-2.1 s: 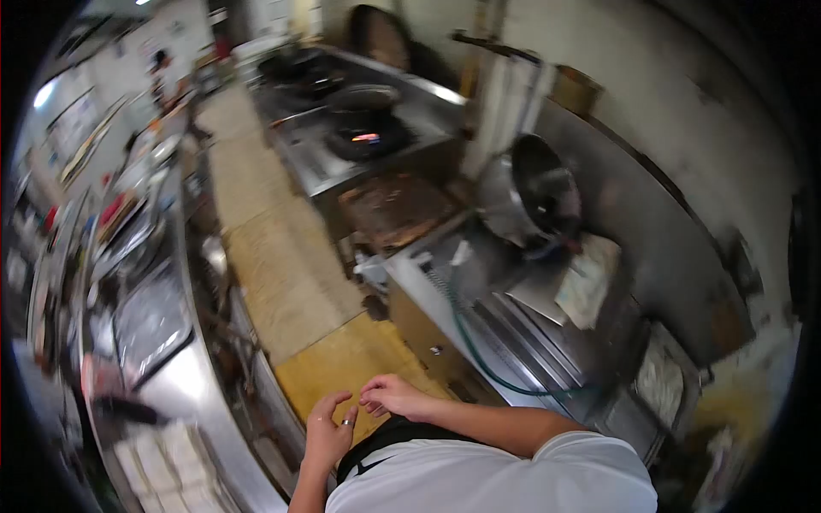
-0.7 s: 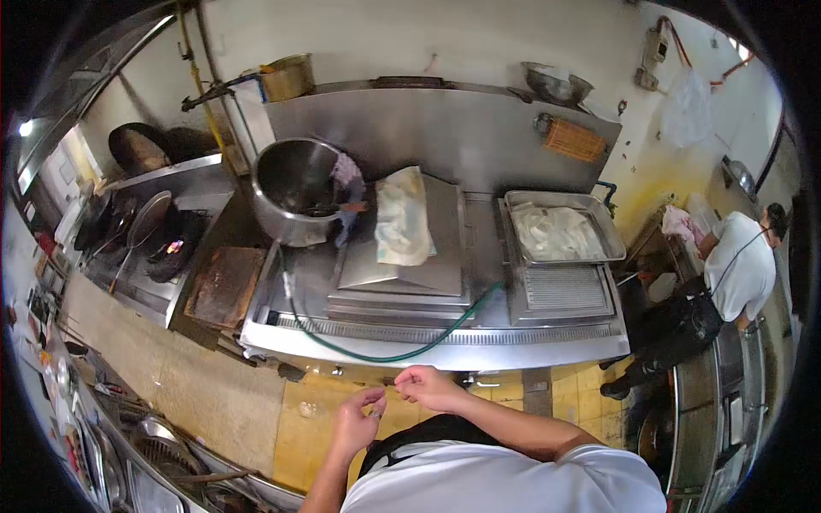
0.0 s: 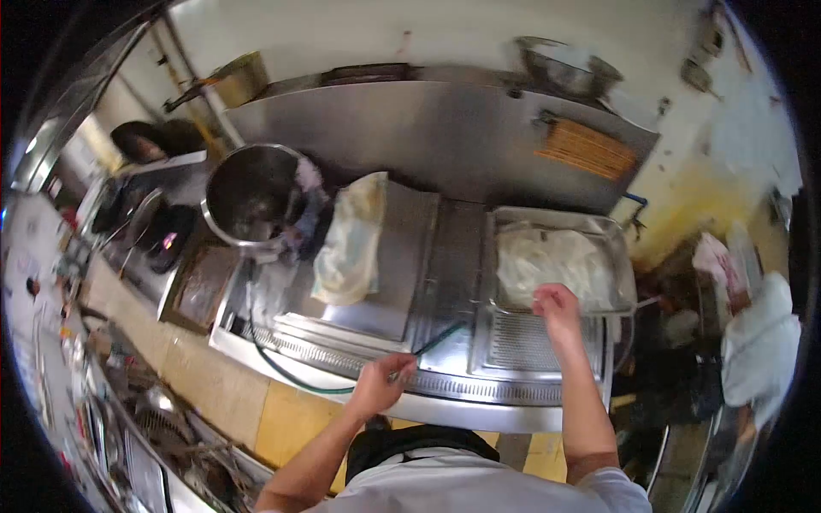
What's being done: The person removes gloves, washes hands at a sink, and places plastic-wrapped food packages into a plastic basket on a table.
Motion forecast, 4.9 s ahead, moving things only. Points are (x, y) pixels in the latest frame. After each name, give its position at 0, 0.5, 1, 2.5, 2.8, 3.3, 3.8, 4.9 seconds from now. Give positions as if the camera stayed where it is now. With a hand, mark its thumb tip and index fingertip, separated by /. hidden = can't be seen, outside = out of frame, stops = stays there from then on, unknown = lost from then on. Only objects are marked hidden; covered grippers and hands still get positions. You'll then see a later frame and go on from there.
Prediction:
swivel faucet with bamboo mat: (586, 149) (586, 149) (586, 149) (584, 178) (571, 177) (563, 178) (563, 178) hidden
left hand: (412, 368)/(410, 361) (308, 214)/(305, 218) (284, 198)/(282, 203) (529, 312)/(536, 307) (526, 316)/(533, 311) (524, 319)/(530, 308) (497, 361)/(504, 348) outside
right hand: (536, 296)/(534, 292) (434, 351)/(432, 351) (407, 356)/(409, 353) (625, 216)/(629, 216) (589, 232)/(591, 238) (590, 276)/(587, 279) (525, 358)/(525, 358) (289, 504)/(274, 497)

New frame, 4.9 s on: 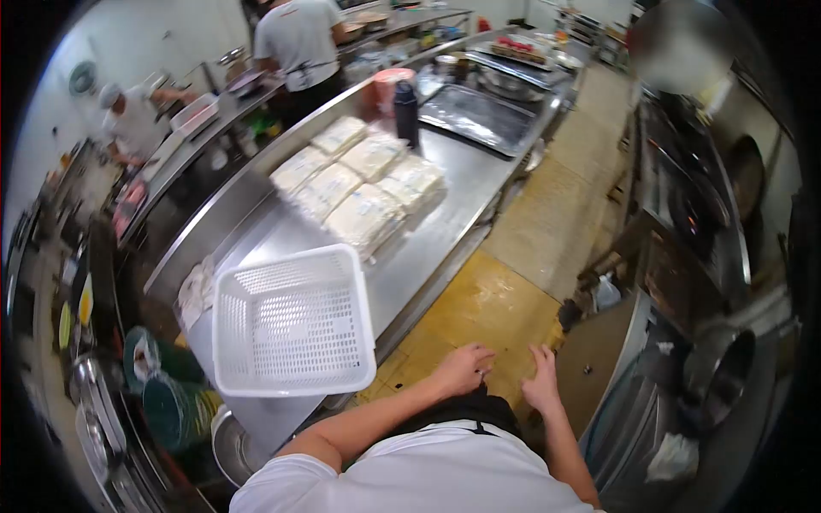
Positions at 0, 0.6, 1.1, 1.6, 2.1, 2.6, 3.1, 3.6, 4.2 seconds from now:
white plastic basket: (294, 323) (292, 320) (294, 302) stops
plastic-wrapped food package: (366, 218) (366, 218) (366, 218) (366, 218) (366, 216) (375, 225) (373, 227) (387, 213) (281, 285)
left hand: (487, 369)/(492, 352) (368, 351)/(357, 326) (359, 354)/(347, 326) (322, 263)/(315, 248) (345, 208)/(333, 203) (367, 198)/(352, 218) (372, 192)/(356, 206) (373, 191)/(362, 193) (255, 281)/(262, 281)
right hand: (524, 374)/(534, 357) (499, 323)/(500, 299) (438, 252)/(440, 250) (371, 206)/(373, 218) (363, 214)/(371, 218) (377, 215)/(382, 222) (373, 210)/(384, 221) (391, 196)/(395, 200) (271, 268)/(274, 272)

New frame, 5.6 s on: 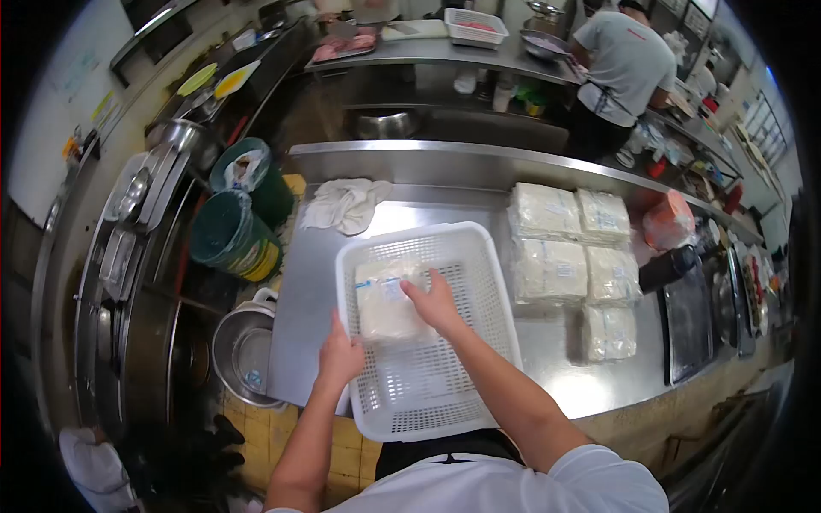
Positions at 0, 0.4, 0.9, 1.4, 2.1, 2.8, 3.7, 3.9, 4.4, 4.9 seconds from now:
plastic-wrapped food package: (549, 269) (549, 269) (548, 270) (563, 273) (448, 281) (454, 283) (446, 281) (446, 281) (446, 281) hidden
left hand: (355, 342)/(333, 313) (511, 283)/(500, 254) (548, 245)/(536, 252) (569, 264)/(553, 255) (439, 301)/(439, 300) (421, 338)/(420, 320) (444, 325)/(438, 289) (503, 359)/(509, 329) outside outside
right hand: (406, 284)/(429, 274) (574, 287)/(565, 289) (573, 266)/(564, 275) (583, 281)/(577, 273) (454, 269)/(457, 256) (431, 298)/(441, 260) (472, 341)/(498, 309) (525, 424)/(545, 408) outside outside

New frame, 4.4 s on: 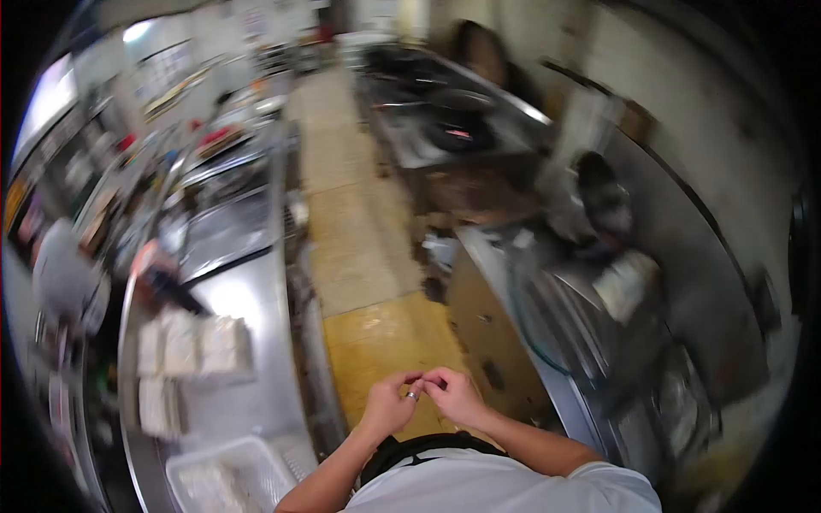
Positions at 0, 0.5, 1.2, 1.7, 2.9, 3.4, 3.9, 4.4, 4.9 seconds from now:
shallow steel bowl: hidden (692, 391) (681, 389) (700, 374) (668, 370) (559, 268) (471, 158) (462, 102) (480, 89)
left hand: (420, 384)/(417, 375) (616, 427)/(615, 422) (607, 425)/(605, 423) (612, 422)/(611, 420) (600, 384)/(599, 380) (495, 261)/(497, 257) (423, 165)/(423, 163) (426, 121)/(427, 120) (425, 115)/(429, 116)
right hand: (424, 384)/(423, 381) (649, 419)/(649, 416) (668, 418)/(668, 417) (681, 405)/(683, 404) (656, 410)/(660, 404) (569, 316)/(572, 306) (490, 191)/(490, 188) (478, 121)/(479, 121) (492, 102)/(494, 106)

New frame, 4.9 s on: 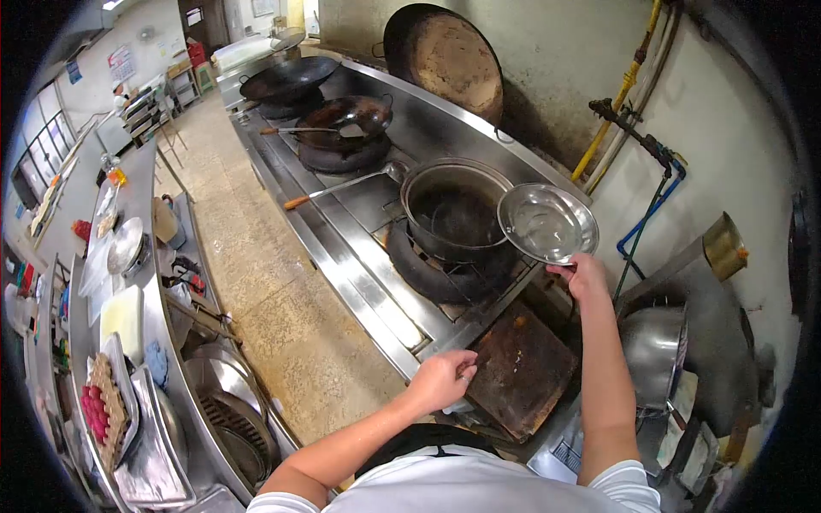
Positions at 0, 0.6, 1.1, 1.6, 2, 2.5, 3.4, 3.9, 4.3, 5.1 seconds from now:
shallow steel bowl: (548, 224) (535, 206) (536, 183) (518, 133) (603, 294) outside outside (719, 484) (727, 429) hidden
left hand: (473, 368)/(474, 355) (440, 344)/(445, 334) (445, 343)/(449, 333) (453, 357)/(457, 347) (488, 404)/(493, 395) outside outside (672, 501)/(673, 498) (679, 486)/(678, 481) (611, 509)/(609, 504)
right hand: (571, 256)/(566, 250) (555, 232)/(554, 225) (556, 208)/(559, 200) (554, 174)/(569, 147) (604, 346)/(617, 333) outside outside unknown

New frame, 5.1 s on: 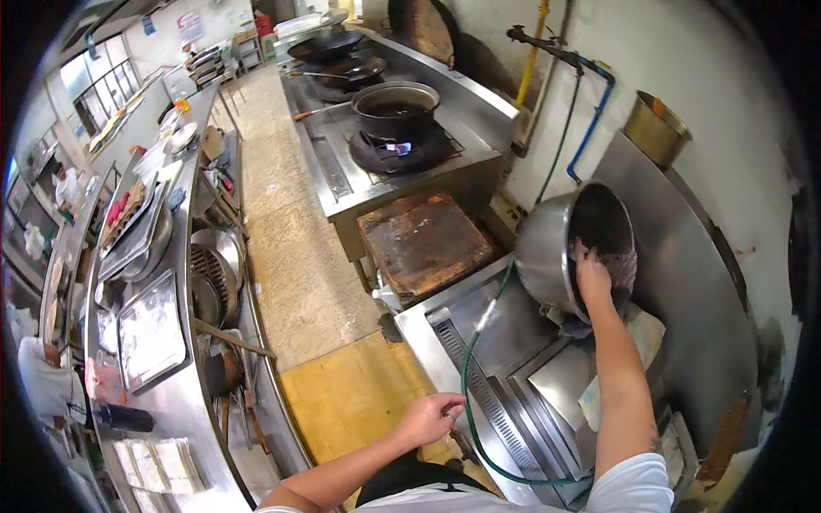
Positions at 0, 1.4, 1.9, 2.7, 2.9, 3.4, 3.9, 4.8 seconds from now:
plastic-wrapped food package: (149, 466) (149, 466) (149, 466) (150, 469) (150, 467) (133, 479) outside outside
left hand: (461, 408)/(463, 401) outside outside (142, 482)/(153, 480) (140, 477)/(149, 474) (126, 493)/(131, 487) unknown
right hand: (585, 264)/(582, 238) outside/(291, 508) outside (132, 454)/(146, 447) (135, 457)/(146, 455) (120, 470)/(129, 467) unknown

